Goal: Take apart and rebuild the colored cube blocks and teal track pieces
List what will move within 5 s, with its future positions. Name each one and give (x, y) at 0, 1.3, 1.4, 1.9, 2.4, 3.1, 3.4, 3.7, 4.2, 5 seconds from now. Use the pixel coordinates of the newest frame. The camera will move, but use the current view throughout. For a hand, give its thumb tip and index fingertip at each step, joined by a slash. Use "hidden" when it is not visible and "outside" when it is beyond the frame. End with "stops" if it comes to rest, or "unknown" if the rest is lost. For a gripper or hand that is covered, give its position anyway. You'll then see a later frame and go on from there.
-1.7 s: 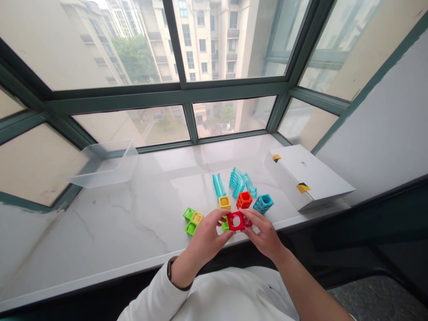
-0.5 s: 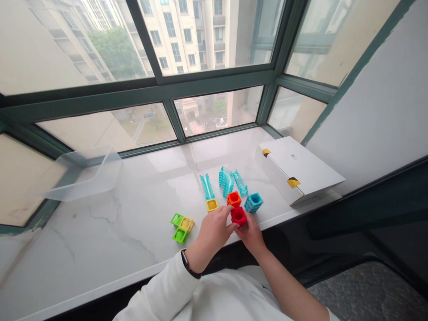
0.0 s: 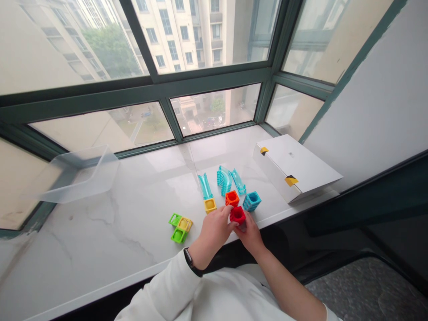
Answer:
green cube block: (179, 235) (179, 235) (179, 235) (176, 236) (181, 237) (176, 239) (160, 237) (158, 236) (168, 238) (178, 234)
left hand: (235, 224)/(234, 212) (176, 216)/(174, 207) (169, 221)/(168, 212) (178, 237)/(173, 229) (178, 244)/(181, 230) (173, 247)/(174, 233) (160, 246)/(155, 228) (159, 247)/(153, 230) (168, 255)/(162, 232) (177, 253)/(173, 223)
right hand: (233, 223)/(237, 210) (234, 226)/(240, 209) (237, 228)/(243, 210) (254, 236)/(257, 226) (190, 236)/(179, 226) (194, 243)/(185, 226) (190, 249)/(186, 227) (183, 241)/(177, 223) (177, 247)/(173, 225) (186, 243)/(183, 222)

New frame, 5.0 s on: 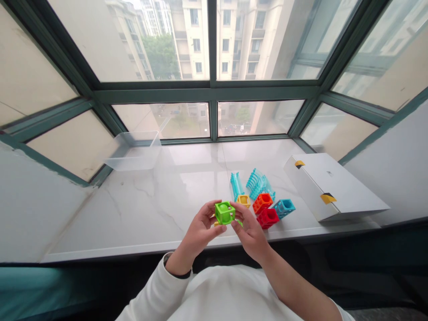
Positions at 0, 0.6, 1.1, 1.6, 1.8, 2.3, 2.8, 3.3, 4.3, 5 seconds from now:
green cube block: (225, 212) (231, 214) (244, 217) stops
left hand: (226, 226)/(221, 203) (227, 222)/(227, 205) (239, 228)/(239, 209) (242, 226)/(243, 211) (242, 227)/(244, 212) (244, 231)/(244, 212) (241, 228)/(243, 213) (241, 228)/(242, 216) (232, 221)/(231, 214) (214, 175)/(211, 174)
right hand: (233, 220)/(231, 203) (242, 219)/(236, 206) (249, 225)/(245, 206) (259, 227)/(255, 208) (259, 227)/(251, 211) (260, 223)/(247, 210) (252, 223)/(243, 212) (252, 222)/(244, 212) (252, 223)/(244, 209) (197, 249)/(199, 252)

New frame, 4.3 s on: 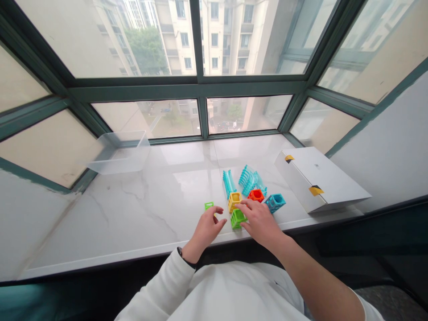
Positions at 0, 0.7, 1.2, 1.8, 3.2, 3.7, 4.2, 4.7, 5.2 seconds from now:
yellow cube block: (211, 217) (211, 217) (211, 217) (211, 217) (208, 217) (207, 216) (222, 210) (214, 220) (210, 222)
green cube block: (209, 206) (209, 206) (209, 206) (209, 206) (206, 212) (196, 215) stops
left hand: (225, 220)/(224, 212) (204, 174)/(201, 173) (202, 174)/(198, 173) (191, 165)/(191, 168) (202, 220)/(204, 214) (195, 222)/(194, 220) (198, 223)/(195, 218) (213, 222)/(214, 221) (220, 226)/(218, 228)
right hand: (244, 221)/(236, 206) (189, 252)/(191, 255) (183, 268)/(186, 268) (179, 301)/(181, 295) (207, 233)/(209, 223) (209, 226)/(209, 221) (228, 218)/(227, 199) (216, 234)/(221, 209) (219, 230)/(217, 211)

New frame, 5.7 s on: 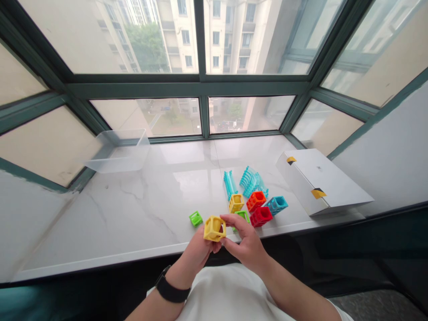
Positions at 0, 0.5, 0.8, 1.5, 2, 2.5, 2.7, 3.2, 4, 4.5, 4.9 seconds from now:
yellow cube block: (215, 229) (230, 217) (243, 214) (249, 191) (238, 196) stops
green cube block: (196, 218) (196, 218) (196, 218) (196, 218) (196, 218) (196, 218) (196, 218) (196, 218) (196, 218) (196, 218) (204, 222)
left hand: (225, 233)/(220, 234) (223, 227)/(223, 212) (236, 226)/(236, 212) (236, 206)/(235, 191) (238, 205)/(234, 189) (237, 205)/(233, 189) (237, 206)/(234, 190) (238, 205)/(237, 194) (195, 227)/(190, 212) (198, 225)/(193, 218) (198, 220)/(208, 221)
right hand: (224, 238)/(220, 217) (238, 225)/(231, 207) (245, 224)/(239, 205) (252, 197)/(249, 184) (245, 199)/(238, 188) (243, 199)/(235, 189) (243, 199)/(234, 190) (242, 199)/(234, 190) (242, 200)/(235, 188) (261, 202)/(256, 193) (213, 238)/(210, 213)

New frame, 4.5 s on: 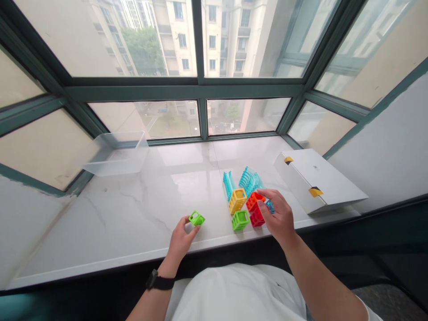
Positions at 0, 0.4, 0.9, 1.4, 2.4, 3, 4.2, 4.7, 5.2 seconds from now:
green cube block: (197, 218) (205, 222) (207, 222) (211, 222) (221, 226) (251, 214) (245, 213) stops
left hand: (198, 225)/(193, 219) (199, 220)/(209, 221) (203, 221)/(211, 220) (203, 217)/(212, 216) (219, 234)/(214, 219) (230, 232)/(227, 215) (240, 225)/(236, 208) stops
right hand: (260, 200)/(256, 192) (214, 238)/(211, 212) (217, 230)/(211, 213) (216, 230)/(215, 211) (227, 233)/(221, 213) (253, 222)/(251, 206) (252, 217)/(244, 203) stops

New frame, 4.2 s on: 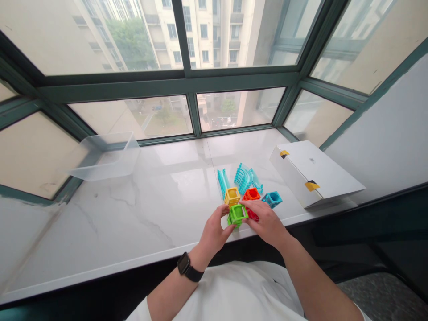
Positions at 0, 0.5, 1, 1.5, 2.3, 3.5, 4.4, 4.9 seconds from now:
left hand: (235, 225)/(230, 208) (234, 225)/(231, 209) (235, 225)/(232, 211) (235, 225)/(231, 211) (230, 225)/(226, 213) (197, 223)/(198, 228) (194, 225)/(198, 226) (195, 225)/(199, 225)
right hand: (246, 217)/(238, 203) (246, 218)/(238, 204) (246, 218)/(237, 204) (245, 218)/(237, 204) (240, 215)/(235, 202) (203, 225)/(195, 218) (201, 233)/(191, 224) (240, 219)/(233, 209)

